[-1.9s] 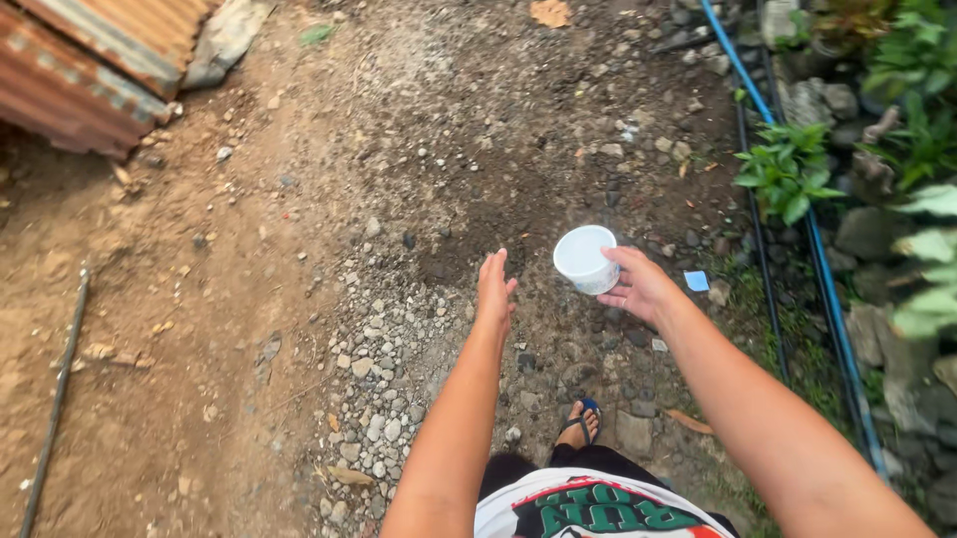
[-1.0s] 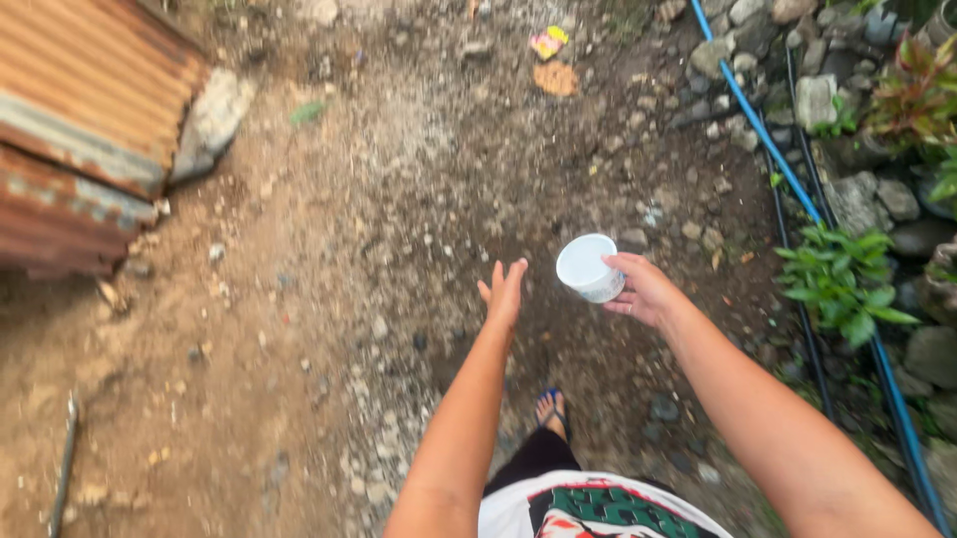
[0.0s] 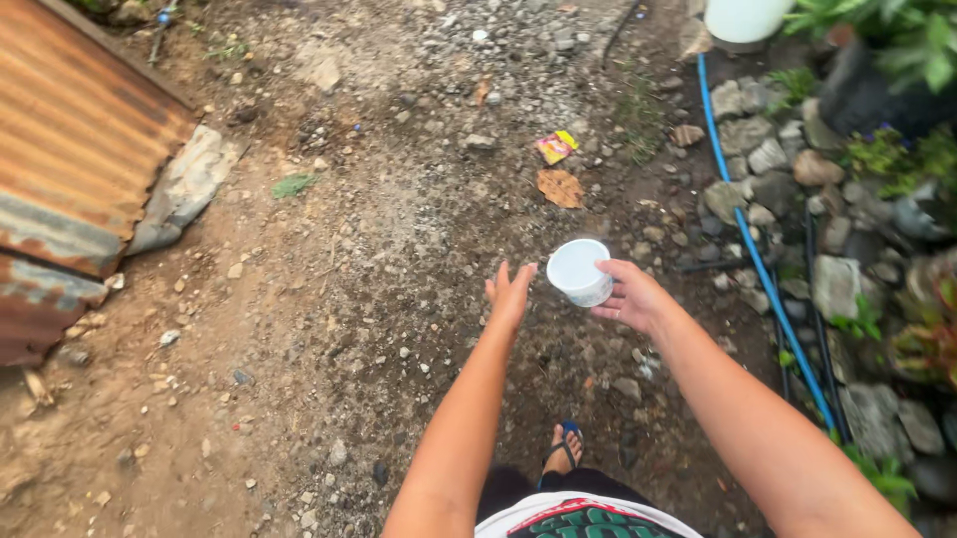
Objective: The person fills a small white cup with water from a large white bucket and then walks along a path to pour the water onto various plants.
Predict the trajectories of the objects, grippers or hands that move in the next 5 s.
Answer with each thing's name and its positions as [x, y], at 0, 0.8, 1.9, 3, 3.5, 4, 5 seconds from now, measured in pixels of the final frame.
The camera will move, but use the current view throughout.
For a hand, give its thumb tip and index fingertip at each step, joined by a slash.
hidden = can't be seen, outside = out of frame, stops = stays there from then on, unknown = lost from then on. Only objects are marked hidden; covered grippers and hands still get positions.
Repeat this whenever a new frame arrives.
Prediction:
small white plastic cup: [580, 271] [556, 101] outside outside outside outside outside
left hand: [532, 267]/[501, 263] [523, 79]/[498, 85] outside outside outside outside outside
right hand: [601, 265]/[599, 263] [573, 90]/[577, 100] outside outside outside outside outside

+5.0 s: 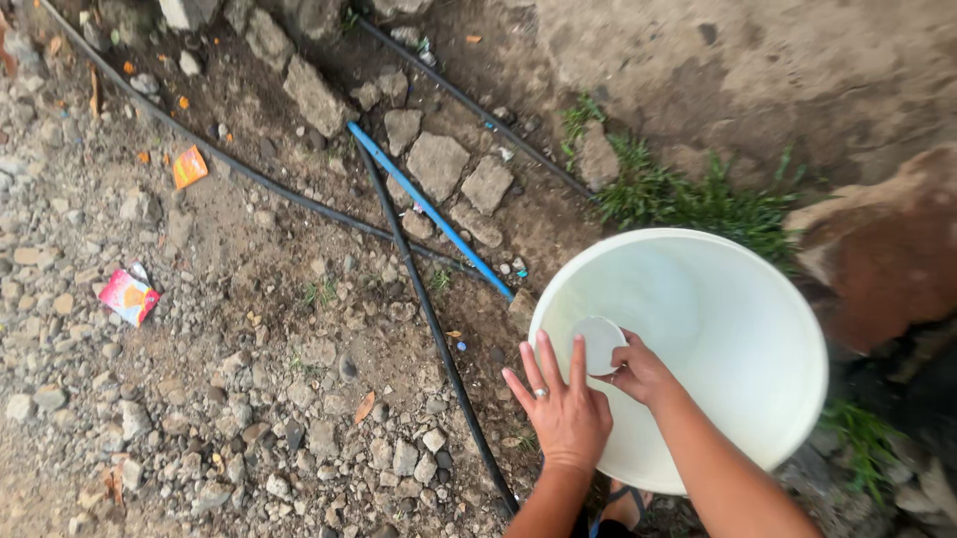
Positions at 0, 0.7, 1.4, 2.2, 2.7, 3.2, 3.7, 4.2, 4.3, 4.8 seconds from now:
small white plastic cup: [597, 345] [709, 410] outside outside outside outside hidden hidden hidden hidden
left hand: [589, 392]/[577, 336] [704, 498]/[690, 385] outside outside outside unknown
right hand: [615, 365]/[609, 328] [748, 451]/[740, 385] outside outside outside outside outside unknown

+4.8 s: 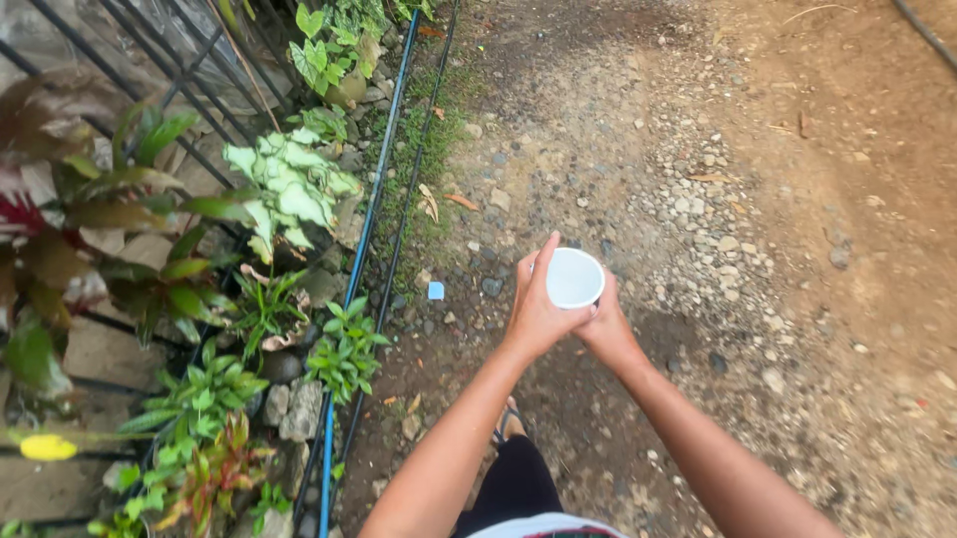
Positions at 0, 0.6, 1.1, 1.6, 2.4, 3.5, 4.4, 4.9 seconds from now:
small white plastic cup: [571, 279] [521, 126] [516, 37] outside outside outside outside outside
left hand: [591, 316]/[550, 235] [534, 152]/[508, 84] [532, 55]/[498, 6] outside outside outside outside outside
right hand: [556, 316]/[588, 267] [509, 154]/[539, 117] [509, 59]/[526, 26] [513, 8]/outside outside outside outside outside

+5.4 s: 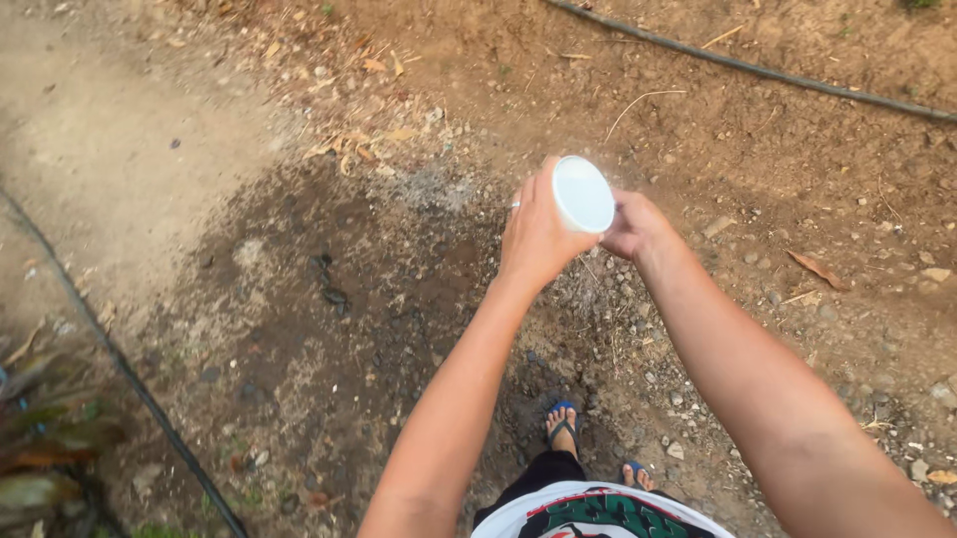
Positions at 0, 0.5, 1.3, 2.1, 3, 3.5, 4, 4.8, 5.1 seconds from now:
small white plastic cup: [580, 196] [649, 156] [757, 192] [819, 233] [586, 316] [593, 418] outside outside outside
left hand: [599, 234]/[554, 154] [639, 195]/[646, 109] [733, 223]/[775, 141] [806, 291]/[817, 180] [601, 359]/[566, 283] [617, 458]/[561, 384] outside outside outside
right hand: [602, 190]/[586, 187] [683, 171]/[652, 152] [756, 211]/[736, 201] [764, 235]/[749, 246] [587, 289]/[560, 275] [599, 351]/[577, 347] [673, 454]/[637, 448] outside outside

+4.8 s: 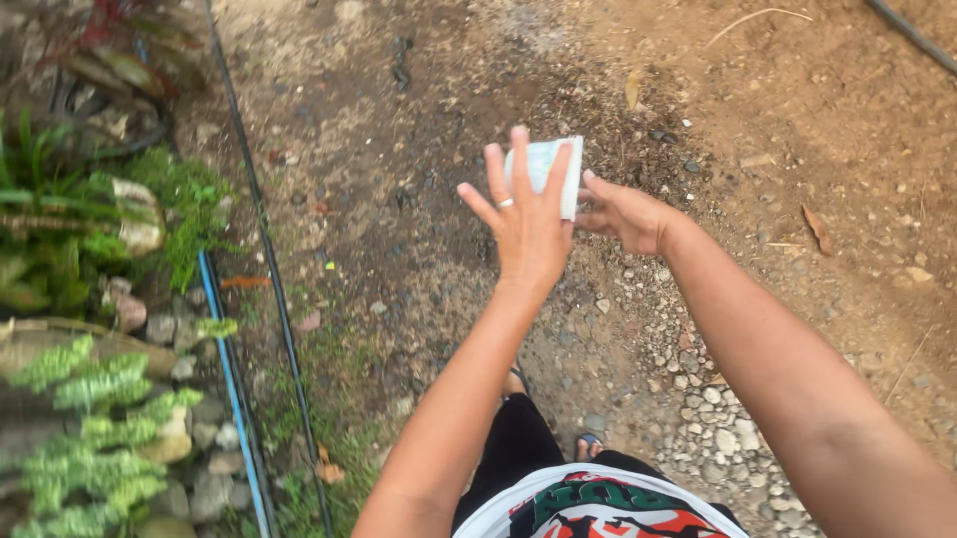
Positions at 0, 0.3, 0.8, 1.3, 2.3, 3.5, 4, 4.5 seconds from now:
small white plastic cup: [547, 175] [531, 251] [455, 369] outside outside outside outside outside
left hand: [563, 222]/[566, 143] [561, 287]/[498, 229] [499, 399]/[401, 373] outside outside outside outside outside
right hand: [588, 180]/[566, 190] [574, 236]/[557, 245] [477, 349]/[462, 334] outside outside outside outside outside

